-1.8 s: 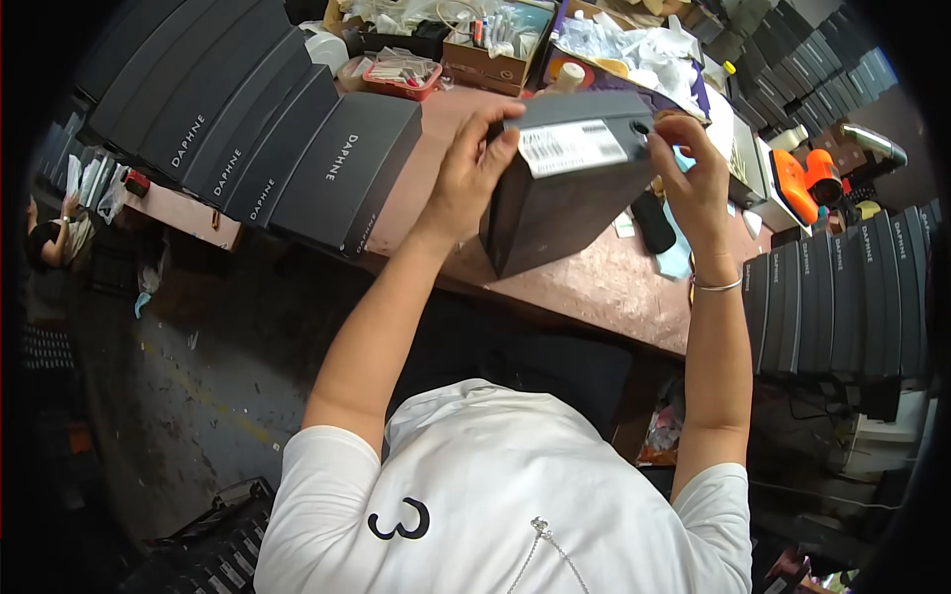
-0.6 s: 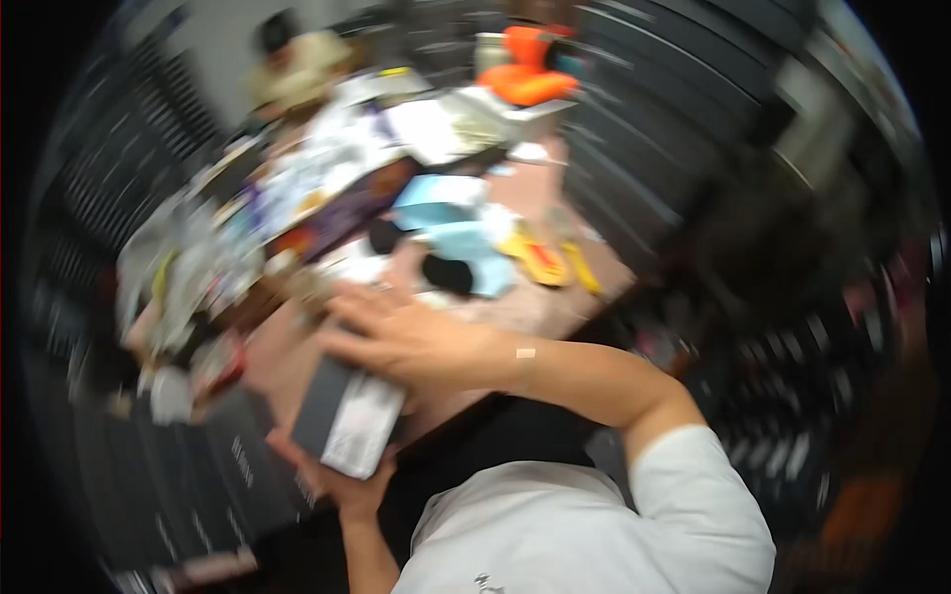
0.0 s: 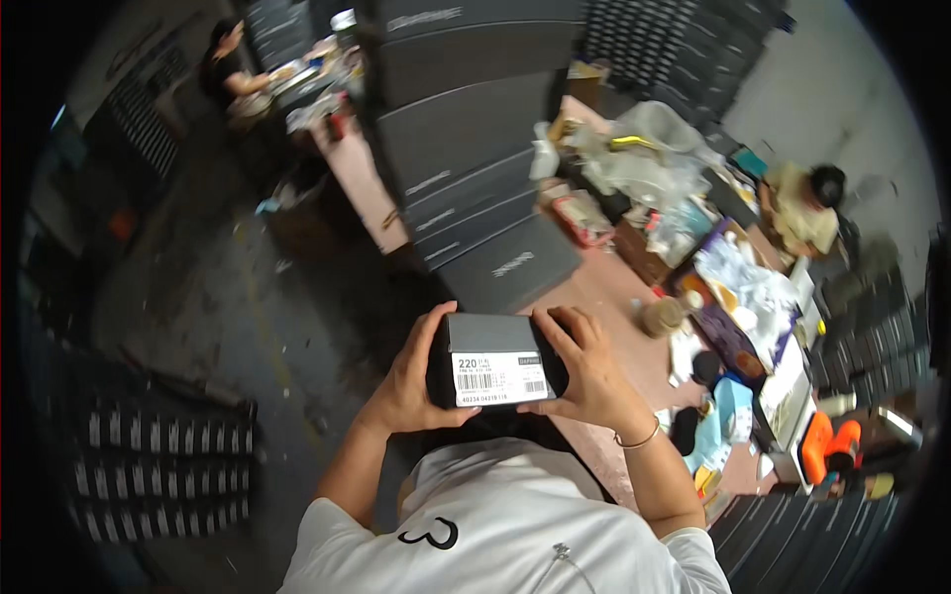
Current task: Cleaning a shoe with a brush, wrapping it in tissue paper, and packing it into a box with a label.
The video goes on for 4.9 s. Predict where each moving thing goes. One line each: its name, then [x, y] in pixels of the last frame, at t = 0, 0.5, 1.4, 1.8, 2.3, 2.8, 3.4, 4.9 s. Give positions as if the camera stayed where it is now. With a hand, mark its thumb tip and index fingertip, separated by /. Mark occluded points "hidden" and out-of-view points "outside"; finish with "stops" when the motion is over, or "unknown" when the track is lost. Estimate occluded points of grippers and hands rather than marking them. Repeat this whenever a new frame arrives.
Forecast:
dark gray shoebox base: [498, 376] [315, 317] [287, 299] [268, 330] [396, 377] [601, 402] [603, 355] hidden
dark gray shoebox lid with white logo: [495, 333] [308, 295] [293, 276] [272, 308] [421, 358] [635, 373] [644, 313] hidden
round wooden stool: hidden hidden [549, 513] [549, 513] [549, 513] [566, 512] [542, 549] [536, 548]
left hand: [473, 409]/[452, 306] [318, 348]/[279, 291] [274, 314]/[288, 261] [260, 346]/[261, 290] [361, 376]/[398, 312] [586, 391]/[637, 300] [578, 354]/[610, 281] unknown
right hand: [526, 408]/[542, 311] [349, 329]/[320, 261] [309, 338]/[325, 276] [292, 367]/[300, 310] [546, 498]/[535, 497] [545, 528]/[542, 523] [500, 537]/[495, 528] unknown

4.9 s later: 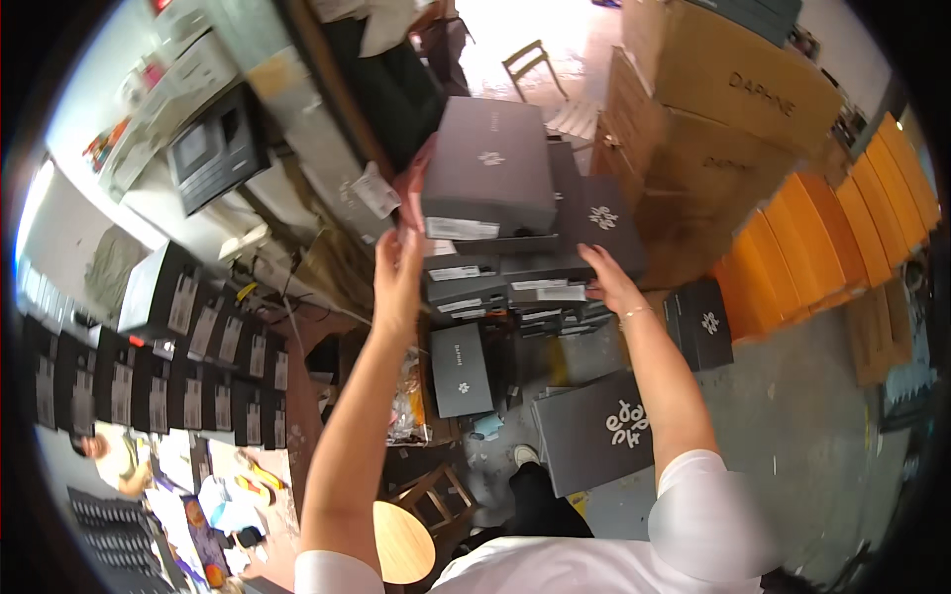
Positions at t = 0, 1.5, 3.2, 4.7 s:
dark gray shoebox base: [580, 245] [675, 189] outside outside
dark gray shoebox lid with white logo: [597, 218] [732, 165] [251, 591] [243, 582]
gray shoebox with small flower logo: [489, 168] [545, 192] hidden hidden
white barcode label: [211, 493] [211, 493] [211, 493] [222, 525]
light blue label backing strip: [230, 508] [230, 508] [230, 508] [211, 525]
left hand: [410, 234]/[397, 231] [548, 213]/[516, 173] outside [213, 529]/[215, 522]
right hand: [583, 244]/[588, 246] [690, 273]/[655, 259] [252, 591]/[232, 562] [206, 516]/[200, 515]

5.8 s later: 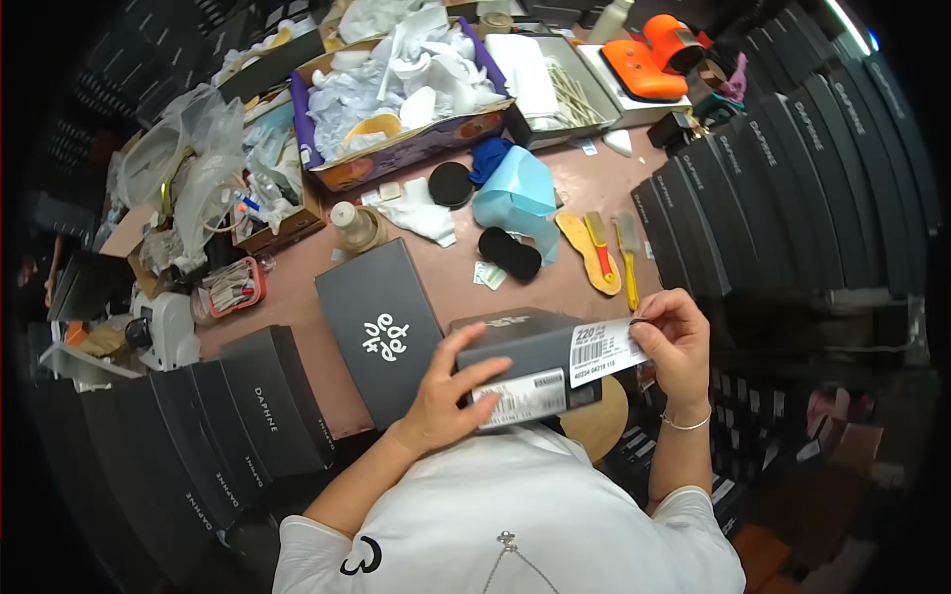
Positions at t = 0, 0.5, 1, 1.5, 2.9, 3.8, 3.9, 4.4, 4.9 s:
dark gray shoebox base: [528, 389] [533, 388] [539, 385] hidden [530, 389] [521, 382] [493, 350] [481, 324] [481, 324]
dark gray shoebox lid with white logo: [516, 339] [535, 335] [540, 336] hidden [531, 334] [513, 355] [485, 329] [489, 304] [598, 275]
white barcode label: [606, 349] [539, 424] [511, 401] [516, 401] [519, 415] hidden hidden hidden hidden
left hand: [502, 406]/[515, 363] [485, 444]/[504, 345] [495, 432]/[508, 346] unknown
right hand: [634, 325]/[649, 313] [572, 400]/[590, 395] [549, 386]/[571, 380] [549, 388]/[570, 382] [540, 415]/[606, 312] [569, 406]/[564, 360] [540, 380]/[539, 335] [541, 331]/[542, 311] [561, 324]/[572, 296]

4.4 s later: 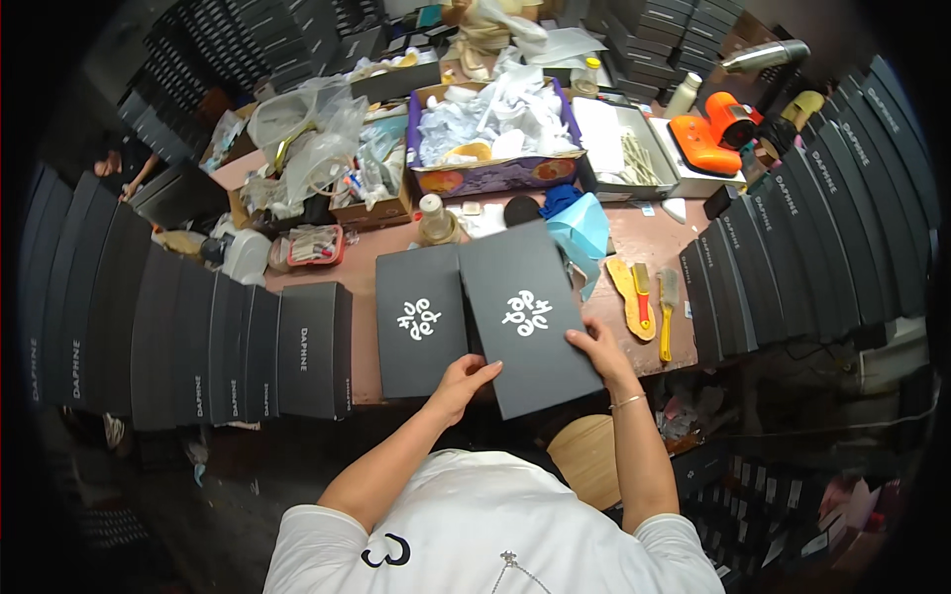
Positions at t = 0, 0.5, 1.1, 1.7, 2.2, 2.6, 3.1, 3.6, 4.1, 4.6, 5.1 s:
dark gray shoebox base: [422, 322] [422, 322] [422, 322] [422, 322] [422, 322] [422, 322] [414, 337] [414, 329] [511, 367] [825, 538] [834, 500]
dark gray shoebox lid with white logo: [421, 319] [424, 321] [311, 284] [328, 338] [326, 341] [324, 341] [410, 333] [414, 328] [515, 375] [839, 536] [851, 496]
dark gray shoebox lid with white logo: [528, 318] [630, 312] stops
shoes wrapped in white tissue: hidden hidden [391, 336] [418, 333] [490, 312] [518, 329] stops
left hand: [499, 364]/[493, 360] [393, 353]/[391, 353] [301, 356]/[322, 344] [288, 377]/[295, 368] [287, 379]/[293, 372] [284, 381]/[291, 371] [368, 378]/[366, 369] [372, 364]/[377, 374] [389, 428]/[406, 388] [611, 512]/[622, 499] [605, 510]/[606, 495]
right hand: [567, 337]/[572, 325] [587, 339]/[601, 315] [414, 344]/[433, 300] [407, 362]/[420, 343] [506, 357]/[520, 330] [511, 365]/[520, 344] [440, 372]/[461, 346] [448, 365]/[455, 368] [504, 505]/[546, 455] [805, 575]/[802, 566] [836, 531]/[830, 522]

